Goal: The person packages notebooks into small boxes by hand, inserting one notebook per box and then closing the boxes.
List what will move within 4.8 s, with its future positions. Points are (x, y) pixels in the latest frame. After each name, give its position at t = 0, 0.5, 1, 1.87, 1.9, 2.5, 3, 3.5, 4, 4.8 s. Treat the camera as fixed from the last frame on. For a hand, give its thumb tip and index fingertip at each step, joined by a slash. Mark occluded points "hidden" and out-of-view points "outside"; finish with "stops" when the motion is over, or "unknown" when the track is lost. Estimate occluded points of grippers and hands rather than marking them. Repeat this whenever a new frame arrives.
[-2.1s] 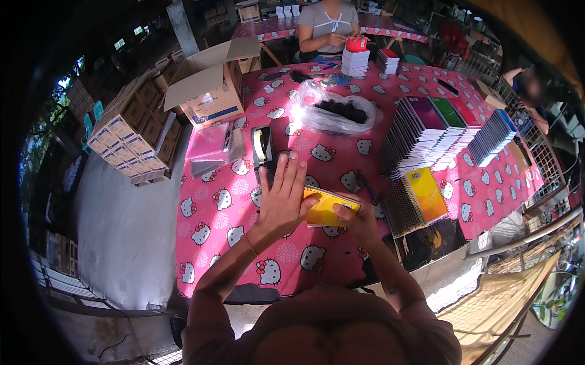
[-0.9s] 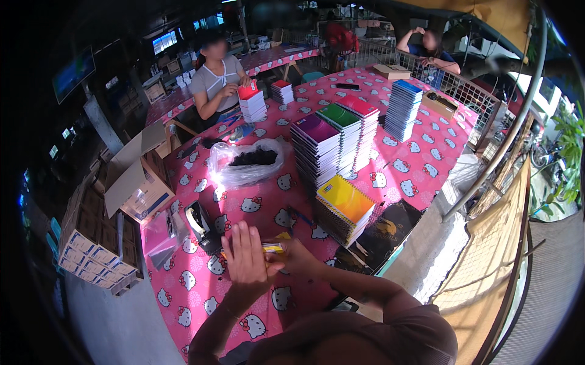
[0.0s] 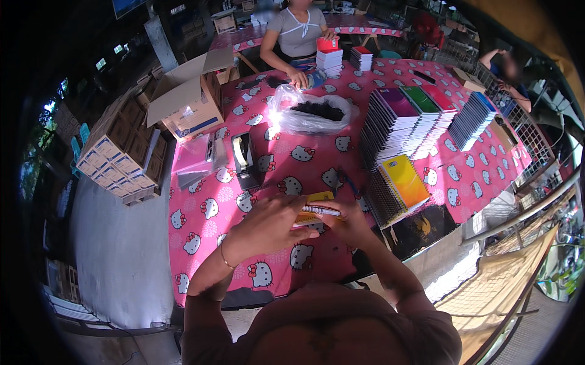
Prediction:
yellow notebook: (314, 214) (310, 218) (313, 215) (322, 207) (322, 210) (329, 213) (346, 224) (402, 228) (407, 182) (405, 182)
black spiral coil: (313, 209) (307, 214) (310, 209) (321, 202) (322, 203) hidden hidden hidden (392, 185) (393, 187)
left hand: (311, 237)/(307, 206) (308, 243)/(295, 218) (306, 217)/(302, 194) (326, 210)/(318, 179) (324, 211)/(318, 184) (328, 215)/(327, 202) (343, 221)/(349, 204) (388, 231)/(398, 218) (386, 205)/(398, 199) (316, 212)/(320, 204)
right hand: (320, 218)/(312, 204) (313, 221)/(306, 210) (316, 219)/(309, 205) (317, 212)/(320, 180) (317, 213)/(321, 178) (318, 220)/(327, 177) (350, 226)/(348, 195) (401, 221)/(402, 215) (406, 212)/(416, 176) (339, 218)/(345, 196)

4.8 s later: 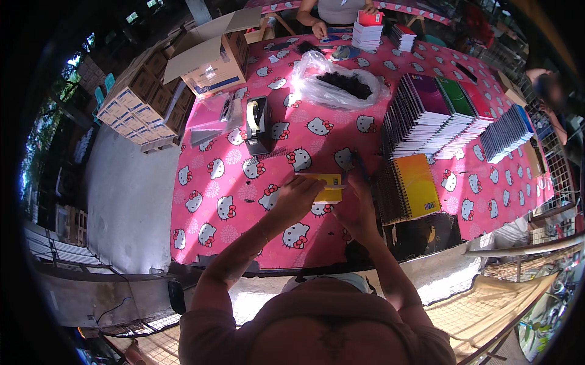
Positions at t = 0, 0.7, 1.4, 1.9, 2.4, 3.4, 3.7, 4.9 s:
yellow notebook: (321, 186) (316, 190) (318, 191) (307, 187) (312, 186) (306, 197) (297, 194) (366, 225)
black spiral coil: (272, 154) (265, 152) (267, 156) (261, 159) (261, 159) (285, 184) (300, 185) hidden
left hand: (318, 193)/(323, 186) (277, 163)/(277, 155) (289, 179)/(290, 171) (288, 183)/(289, 165) (303, 194)/(284, 156) (317, 218)/(303, 169) (321, 236)/(320, 196) (366, 221)/(371, 207)
right hand: (339, 205)/(349, 184) (329, 190)/(329, 180) (329, 189)/(328, 180) (321, 188)/(321, 179) (317, 188)/(317, 176) (305, 210)/(305, 194) (311, 208)/(311, 193) (381, 223)/(388, 207)

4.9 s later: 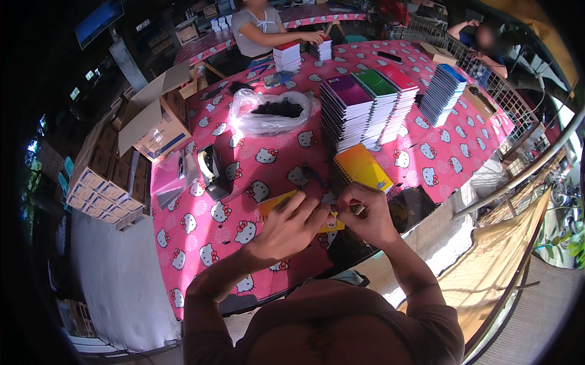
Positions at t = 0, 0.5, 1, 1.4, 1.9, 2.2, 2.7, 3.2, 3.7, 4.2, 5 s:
yellow notebook: (325, 221) (366, 174) stops
yellow notebook: (275, 204) (275, 204) (281, 208) (280, 204) (276, 212) (273, 207) (269, 209) (264, 208) (258, 213) (259, 212) (260, 227)
black spiral coil: hidden (378, 161) (350, 180) stops
black spiral coil: hidden hidden hidden (230, 193) (236, 177) (229, 202) (227, 205) (224, 209) (216, 201) (200, 202) (225, 212)
left hand: (325, 218)/(323, 204) (359, 155)/(359, 142) (282, 226)/(282, 217) (278, 212)/(274, 196) (245, 191)/(243, 183) (241, 206)/(240, 197) (239, 206)/(241, 206) (242, 209)/(242, 202) (246, 206)/(246, 194) (259, 217)/(236, 189) (270, 233)/(245, 199)
right hand: (339, 215)/(339, 199) (374, 166)/(375, 146) (331, 223)/(326, 203) (288, 210)/(289, 191) (288, 209)/(285, 202) (289, 201)/(285, 195) (287, 205)/(283, 198) (288, 210)/(285, 203) (283, 208)/(279, 200) (275, 209)/(271, 199) (268, 224)/(263, 216)

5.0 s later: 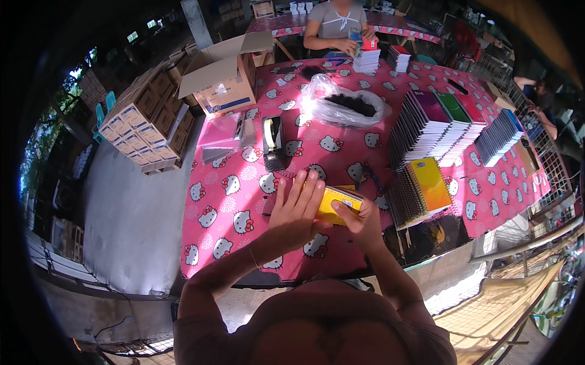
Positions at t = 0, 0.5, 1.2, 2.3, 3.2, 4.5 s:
yellow notebook: (333, 205) (325, 207) (323, 193) (363, 223) (434, 162) (406, 186)
black spiral coil: (297, 181) (305, 191) (325, 184) (366, 208) (419, 173) (397, 189)
left hand: (329, 216)/(316, 175) (332, 224)/(320, 181) (354, 233)/(352, 194) (362, 217)/(365, 206) (413, 191)/(426, 182) (190, 280)/(188, 275)
right hand: (332, 206)/(328, 197) (324, 212)/(319, 202) (337, 206)/(332, 194) (369, 218)/(372, 199) (434, 206)/(450, 175) (210, 241)/(211, 228)

